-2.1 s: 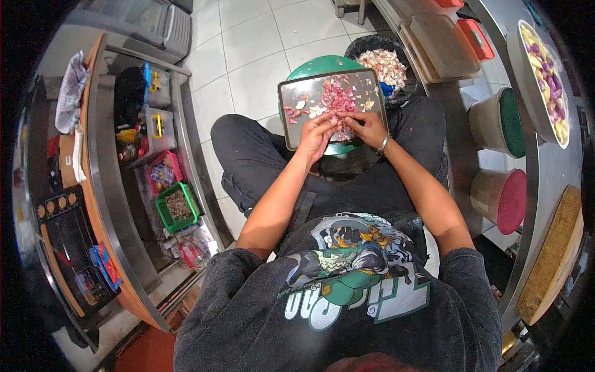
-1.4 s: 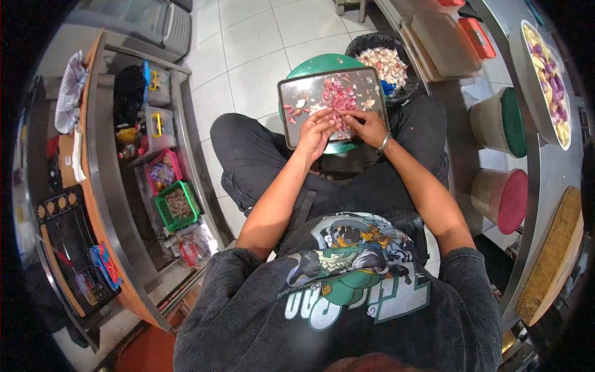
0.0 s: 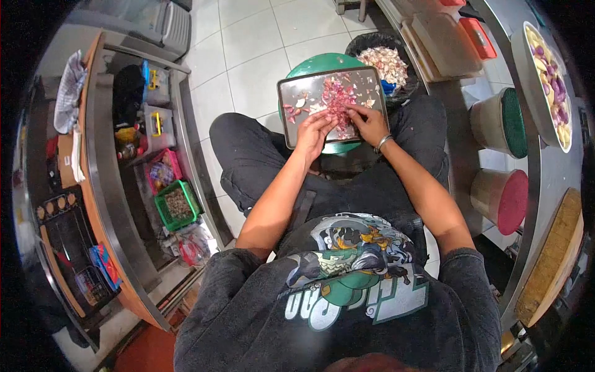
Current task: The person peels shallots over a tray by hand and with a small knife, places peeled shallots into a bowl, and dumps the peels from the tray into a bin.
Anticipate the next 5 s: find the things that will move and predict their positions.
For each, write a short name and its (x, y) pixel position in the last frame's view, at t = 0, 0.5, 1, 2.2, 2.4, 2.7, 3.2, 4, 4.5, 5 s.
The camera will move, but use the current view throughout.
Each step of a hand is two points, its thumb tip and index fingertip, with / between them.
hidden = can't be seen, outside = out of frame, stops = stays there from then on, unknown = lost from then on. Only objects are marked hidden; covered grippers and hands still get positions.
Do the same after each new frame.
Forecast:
small knife: (342, 108) (336, 114) (334, 117) (329, 111) (327, 113) (329, 114) (336, 112) (332, 114) (339, 111) (333, 113)
right hand: (350, 113)/(348, 108) (344, 122)/(339, 112) (344, 122)/(343, 117) (344, 122)/(341, 114) (343, 124)/(339, 113) (344, 124)/(339, 116) (347, 118)/(342, 112) (345, 123)/(341, 116) (347, 118)/(343, 112) (345, 121)/(342, 105)

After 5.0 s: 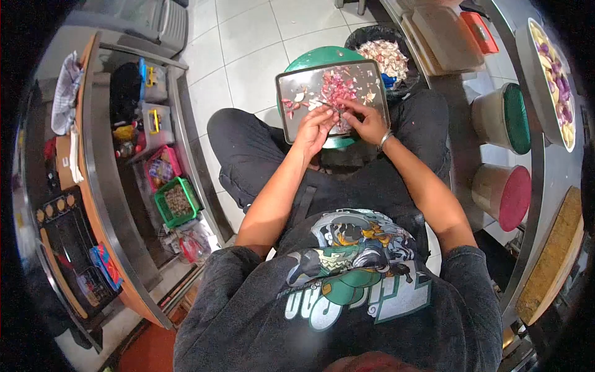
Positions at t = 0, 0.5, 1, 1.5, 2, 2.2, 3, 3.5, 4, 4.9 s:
small knife: (333, 107) (331, 108) (341, 104) (331, 108) (330, 109) (331, 108) (336, 106) (336, 104) (345, 98) (339, 104)
right hand: (345, 115)/(341, 99) (345, 116)/(339, 109) (348, 110)/(343, 101) (344, 118)/(341, 105) (343, 119)/(336, 110) (344, 117)/(338, 110) (346, 114)/(341, 107) (346, 113)/(341, 105) (352, 105)/(348, 98) (346, 111)/(340, 104)

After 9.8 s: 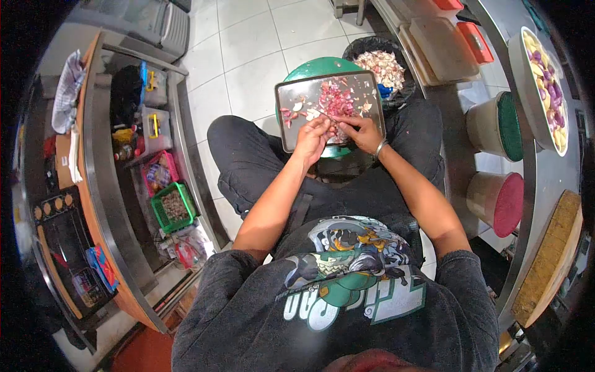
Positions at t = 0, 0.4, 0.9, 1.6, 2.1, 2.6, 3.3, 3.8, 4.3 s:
small knife: (329, 117) (334, 114) (330, 118) (335, 119) hidden hidden (355, 105) (343, 102) (342, 100)
purple shallot: (332, 124) (328, 120) (330, 124) (329, 124) (453, 80) hidden hidden hidden hidden
left hand: (326, 120)/(330, 119) (326, 120)/(330, 119) (326, 121)/(328, 118) (329, 122)/(333, 117) (445, 56)/(456, 57) unknown
right hand: (341, 126)/(336, 118) (343, 121)/(340, 115) (340, 128)/(335, 118) (343, 126)/(336, 120) (350, 109)/(350, 101) (351, 107)/(352, 105) (359, 113)/(356, 105) (353, 112)/(352, 106) (353, 112)/(352, 105)

